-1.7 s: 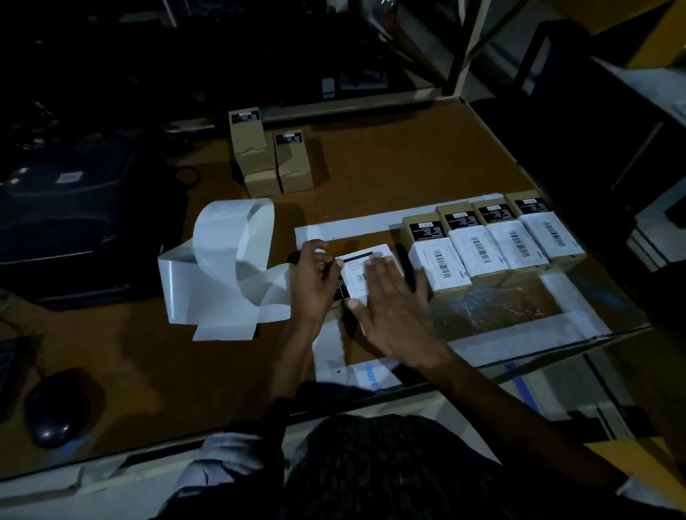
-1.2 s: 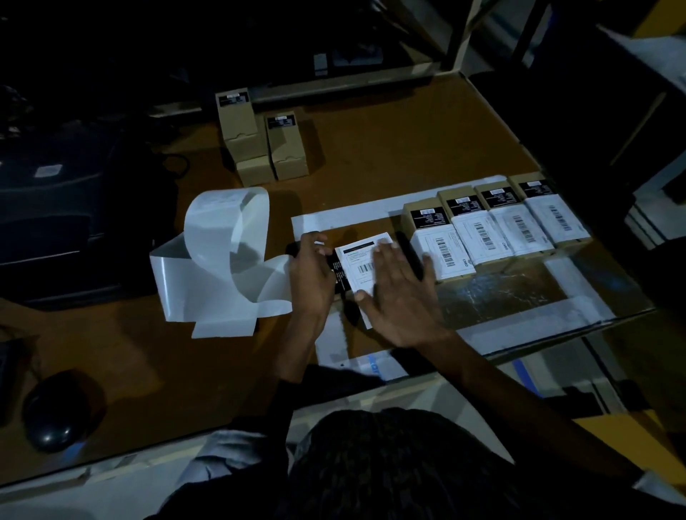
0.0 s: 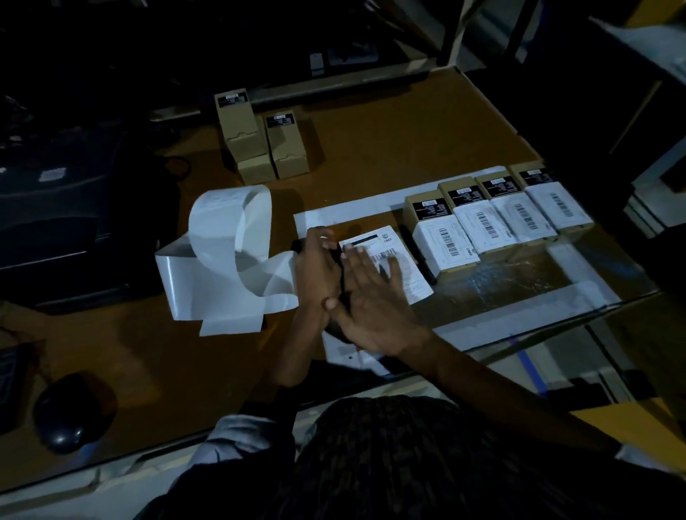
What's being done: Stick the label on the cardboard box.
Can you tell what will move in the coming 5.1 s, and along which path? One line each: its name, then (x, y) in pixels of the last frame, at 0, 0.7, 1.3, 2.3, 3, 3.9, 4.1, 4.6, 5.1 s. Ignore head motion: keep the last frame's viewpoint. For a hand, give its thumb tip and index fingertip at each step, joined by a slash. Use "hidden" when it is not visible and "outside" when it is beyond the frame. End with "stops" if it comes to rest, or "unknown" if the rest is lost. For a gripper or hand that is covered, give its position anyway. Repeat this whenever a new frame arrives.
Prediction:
small cardboard box: (348, 261) (353, 262) (363, 259) (359, 265) (355, 268) (359, 267) (359, 264) (368, 267) (356, 276)
white barcode label: (386, 264) (375, 265) (386, 278) (388, 277) (382, 285) (388, 276) (388, 274) (387, 275) (369, 277)
left hand: (324, 251)/(332, 233) (328, 252)/(332, 233) (363, 246)/(363, 239) (348, 246)/(346, 251) (349, 241)/(348, 251) (347, 244)/(347, 257) (346, 242)/(346, 257) (359, 289)/(341, 251) (338, 261)/(335, 250)
right hand: (330, 295)/(345, 250) (368, 283)/(388, 246) (376, 249)/(366, 234) (388, 237)/(379, 235) (374, 249)/(356, 249) (389, 229)/(391, 230) (412, 226)/(393, 225) (403, 278)/(392, 220) (397, 295)/(381, 236)

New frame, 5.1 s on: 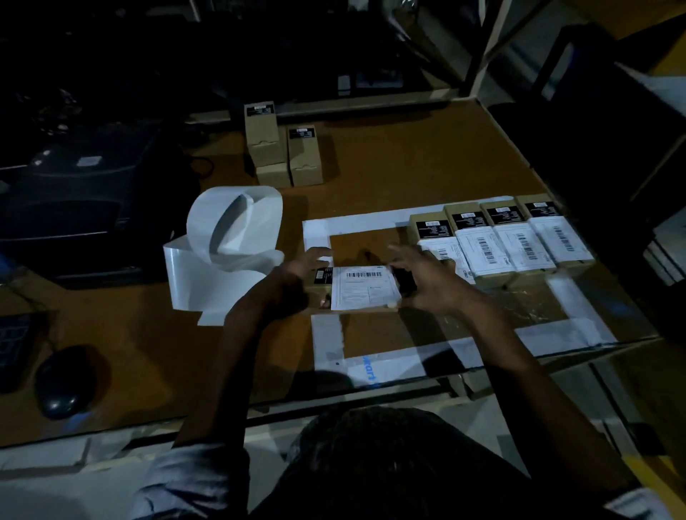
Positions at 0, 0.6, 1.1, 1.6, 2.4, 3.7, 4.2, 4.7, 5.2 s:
small cardboard box: (353, 285) (348, 264) (345, 264) (347, 264) (347, 261) stops
white barcode label: (364, 287) (357, 228) (356, 229) (351, 229) (351, 256) stops
left hand: (336, 268)/(335, 258) (347, 273)/(334, 211) (345, 275)/(348, 207) (343, 270)/(349, 244) (353, 275)/(349, 246) (346, 276)/(329, 229) (346, 278)/(324, 228) (345, 281)/(324, 232) (346, 277)/(327, 233)
right hand: (390, 309)/(381, 249) (384, 266)/(393, 216) (376, 265)/(368, 228) (372, 272)/(362, 243) (361, 275)/(362, 245) (358, 273)/(373, 238) (349, 262)/(375, 235) (356, 266)/(383, 236) (357, 272)/(377, 240)

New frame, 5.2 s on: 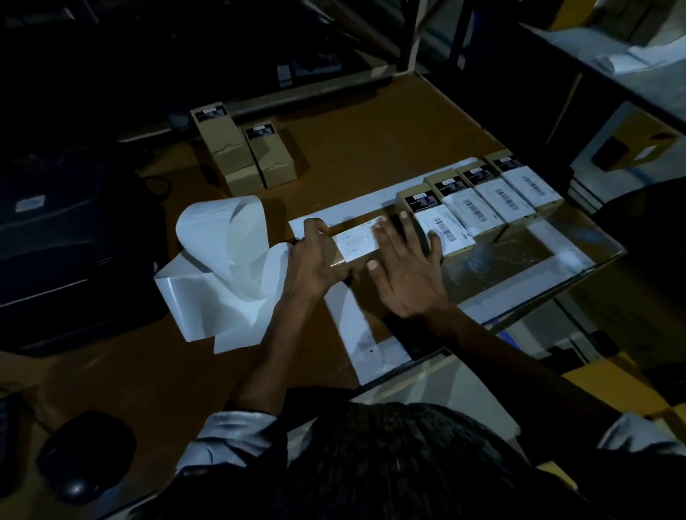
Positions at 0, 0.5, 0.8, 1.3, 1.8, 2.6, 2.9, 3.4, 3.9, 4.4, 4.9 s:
white barcode label: (358, 240) (364, 238) (363, 238) (363, 237) (366, 237) (362, 239) (361, 239) (362, 240) (356, 241) (368, 244) (372, 258)
left hand: (357, 265)/(327, 227) (374, 251)/(345, 223) (355, 250)/(334, 236) (370, 244)/(346, 231) (360, 258)/(344, 231) (344, 263)/(332, 239) (344, 261)/(332, 236) (345, 261)/(335, 238) (345, 261)/(332, 238) (345, 271)/(341, 237) (329, 266)/(346, 212)
right hand: (370, 258)/(379, 222) (388, 224)/(389, 206) (381, 241)/(380, 220) (377, 242)/(373, 221) (390, 244)/(379, 221) (385, 247)/(372, 222) (390, 246)/(376, 225) (387, 250)/(369, 225) (349, 256)/(346, 226) (392, 259)/(369, 227) (377, 274)/(387, 212)

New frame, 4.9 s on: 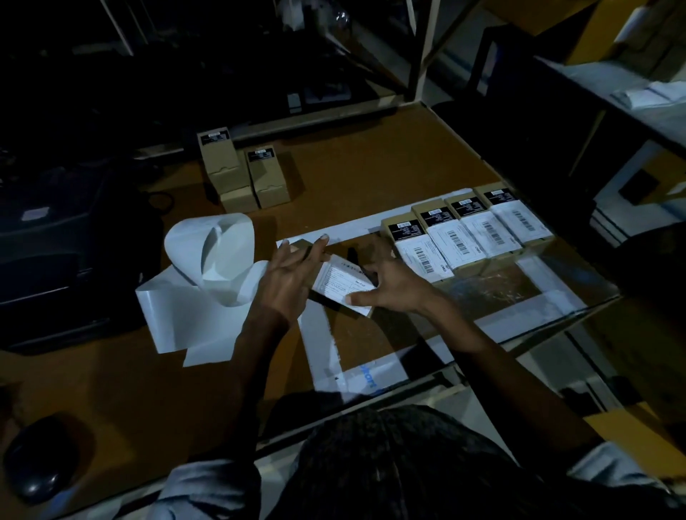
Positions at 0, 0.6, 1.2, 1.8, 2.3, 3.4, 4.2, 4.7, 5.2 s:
small cardboard box: (332, 280) (338, 278) (351, 274) (380, 263) stops
white barcode label: (344, 284) (351, 284) (363, 284) (382, 273) (383, 273) (388, 269) stops
small cardboard box: (222, 160) (222, 160) (222, 160) (222, 160) (222, 160) (222, 160) (218, 150) (256, 194) (322, 286)
left hand: (303, 288)/(320, 237) (313, 285)/(290, 248) (337, 270)/(300, 238) (361, 255)/(333, 236) (361, 255)/(351, 242) (225, 193)/(230, 186) (215, 171)/(225, 167) (241, 202)/(240, 194) (284, 283)/(262, 264)
right hand: (348, 301)/(365, 238) (353, 314)/(377, 259) (355, 315)/(380, 281) (371, 308)/(391, 268) (375, 304)/(393, 266) (280, 216)/(285, 197) (216, 150)/(233, 163) (277, 184)/(280, 189) (362, 266)/(355, 265)

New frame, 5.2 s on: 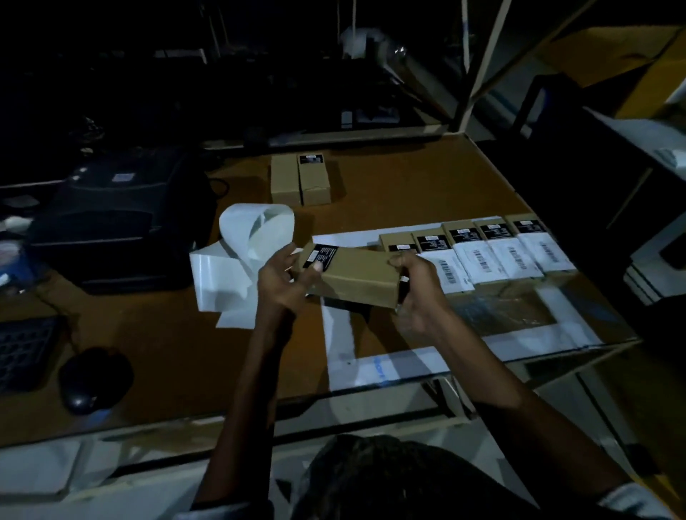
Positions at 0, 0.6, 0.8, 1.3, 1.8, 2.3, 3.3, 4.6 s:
small cardboard box: (350, 274) (328, 323) (327, 323) (324, 328) stops
white label backing strip: (241, 263) (241, 263) (241, 263) (241, 263) (253, 265) (253, 271) (255, 286) (254, 285)
left hand: (319, 264)/(303, 245) (307, 331)/(272, 313) (296, 323)/(269, 310) (259, 275)/(250, 268) (220, 239)/(218, 234) (245, 255)/(239, 236) (256, 269)/(251, 258) (257, 261)/(249, 253)
right hand: (390, 262)/(383, 262) (365, 295)/(352, 284) (353, 302)/(346, 280) (298, 262)/(295, 253) (232, 214)/(248, 235) (248, 274)/(249, 246) (253, 285)/(248, 258) (272, 289)/(259, 261)

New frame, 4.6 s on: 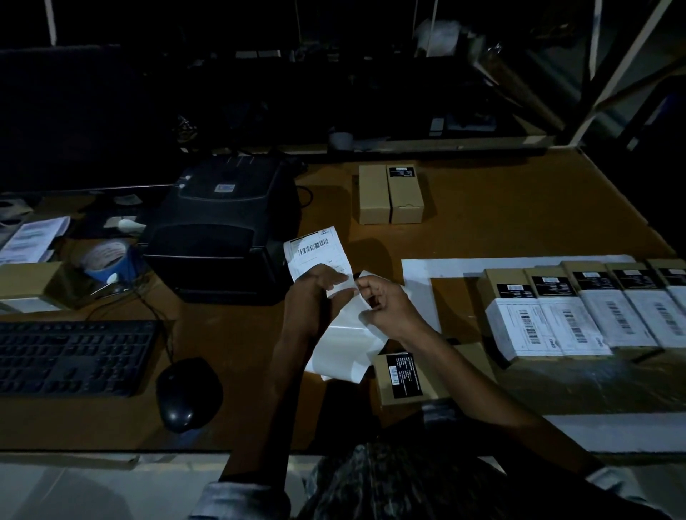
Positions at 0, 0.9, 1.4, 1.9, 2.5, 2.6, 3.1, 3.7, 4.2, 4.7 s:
white label backing strip: (341, 311) (342, 310) (343, 309) (347, 308) (362, 296) (356, 291) (353, 291) (344, 290) (349, 294) (354, 302)
right hand: (362, 319)/(351, 287) (380, 312)/(349, 290) (381, 312)/(354, 290) (360, 285)/(365, 293) (379, 321)/(381, 296) (375, 314)/(375, 298) (361, 270)/(363, 262) (352, 277)/(358, 269) (361, 279)/(366, 271) (356, 282)/(362, 273)

